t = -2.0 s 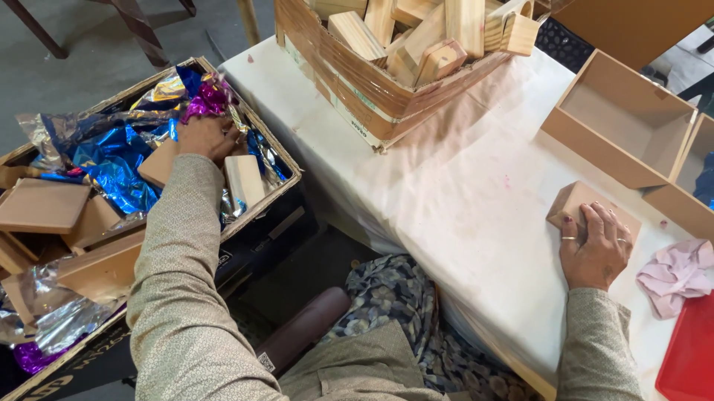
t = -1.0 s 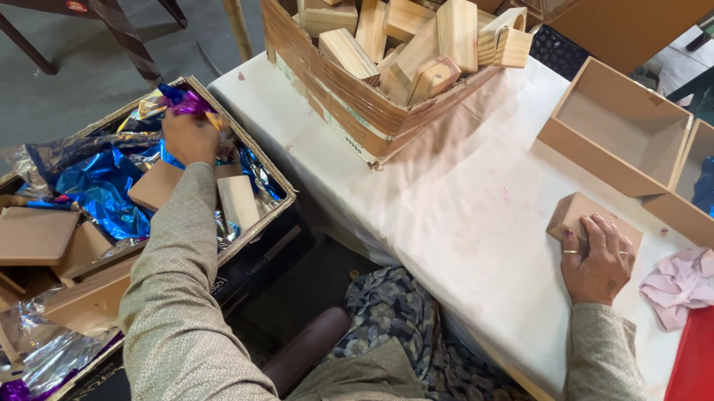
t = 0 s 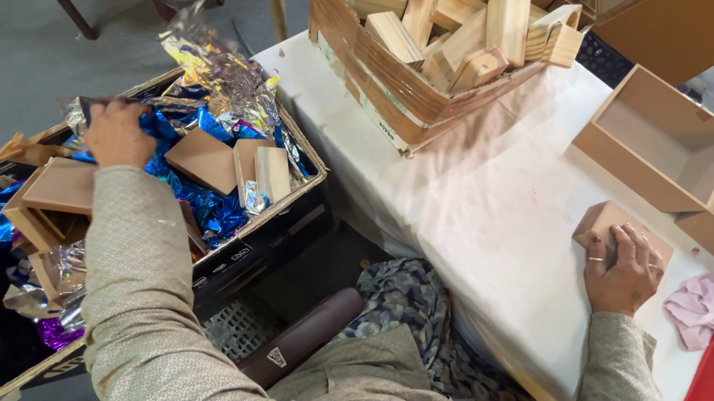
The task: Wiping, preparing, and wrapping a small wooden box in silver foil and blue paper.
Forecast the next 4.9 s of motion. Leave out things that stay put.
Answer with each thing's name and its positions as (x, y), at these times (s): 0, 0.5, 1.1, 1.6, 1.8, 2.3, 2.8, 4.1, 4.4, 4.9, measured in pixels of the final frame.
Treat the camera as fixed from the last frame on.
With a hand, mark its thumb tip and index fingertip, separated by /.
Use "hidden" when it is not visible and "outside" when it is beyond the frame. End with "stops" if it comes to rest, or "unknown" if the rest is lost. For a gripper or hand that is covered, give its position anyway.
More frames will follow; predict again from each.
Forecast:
small tan wooden box: (620, 234) (620, 234) (620, 234) (620, 234) (620, 234) (620, 234) (620, 234) (620, 234) (620, 234) (650, 271)
blue and silver foil sheet: (170, 156) (170, 156) (170, 156) (170, 156) (169, 154) (159, 157) (152, 143) (141, 22) (412, 79) (550, 167)
purple and silver foil sheet: (225, 76) (231, 44) (243, 101) (249, 106) (249, 106) (249, 106) (249, 106) (249, 106) (249, 106) hidden
left hand: (140, 137)/(148, 120) (266, 87)/(247, 65) (253, 123)/(249, 109) (169, 93)/(169, 88) (144, 153)/(131, 135) (153, 135)/(136, 121) (110, 114)/(105, 113) outside (484, 208)/(500, 197) (617, 250)/(635, 238)
right hand: (600, 247)/(612, 241) (599, 247)/(614, 242) (599, 246)/(612, 242) (603, 244)/(615, 238) (602, 247)/(613, 237) (602, 243)/(616, 238) (601, 241)/(616, 235) (601, 236)/(616, 231) (601, 242)/(618, 231) (580, 269)/(610, 247)

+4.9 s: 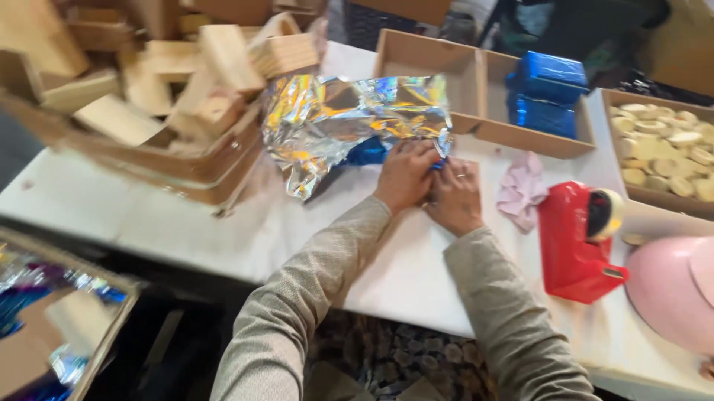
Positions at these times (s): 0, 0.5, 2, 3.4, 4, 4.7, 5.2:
small tan wooden box: (457, 178) (481, 160) (513, 167) (513, 167) (513, 167) (513, 167) (526, 170)
blue and silver foil sheet: (355, 125) (368, 134) (404, 165) (412, 171) (402, 173) (414, 173) (412, 174)
left hand: (432, 172)/(438, 156) (444, 183)/(443, 175) (332, 192)/(338, 169) (347, 193)/(339, 192) (430, 167)/(434, 150) (451, 200)/(448, 193) (446, 217)/(455, 187)
right hand: (422, 198)/(433, 169) (451, 183)/(465, 154) (424, 224)/(436, 183) (420, 204)/(417, 198) (400, 229)/(410, 183) (411, 229)/(414, 202) (510, 180)/(544, 151)

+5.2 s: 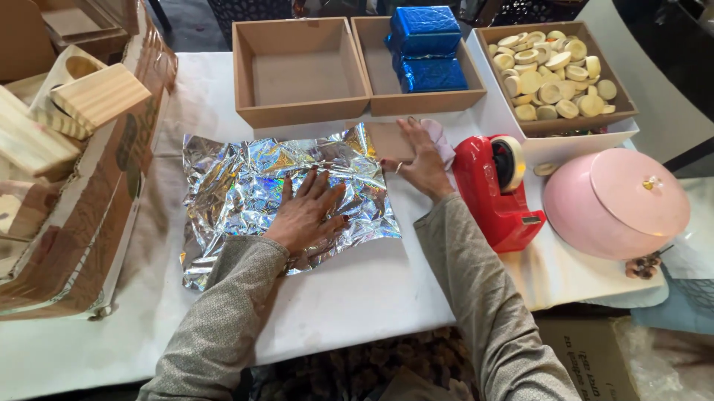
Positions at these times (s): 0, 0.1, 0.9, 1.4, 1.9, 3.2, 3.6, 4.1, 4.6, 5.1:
small tan wooden box: (393, 144) (383, 144) (396, 116) (340, 155) (363, 150) (335, 177) (333, 179) (329, 178) stops
blue and silver foil sheet: (287, 198) (286, 201) (295, 200) (317, 194) (317, 194) (314, 191) (319, 184) (316, 177) stops
left hand: (344, 221)/(340, 186) (345, 220)/(340, 186) (356, 217)/(344, 177) (381, 206)/(366, 173) (371, 216)/(363, 178) (334, 222)/(330, 192) (337, 235)/(328, 235) (323, 196)/(321, 189) (279, 194)/(277, 186) (245, 205)/(248, 196)
right hand: (384, 159)/(401, 118) (378, 174)/(394, 120) (401, 139)/(429, 102) (358, 174)/(368, 131) (373, 172)/(388, 135) (356, 207)/(344, 157) (366, 166)/(361, 147) (338, 223)/(334, 180) (380, 170)/(378, 164) (382, 187)/(384, 163)

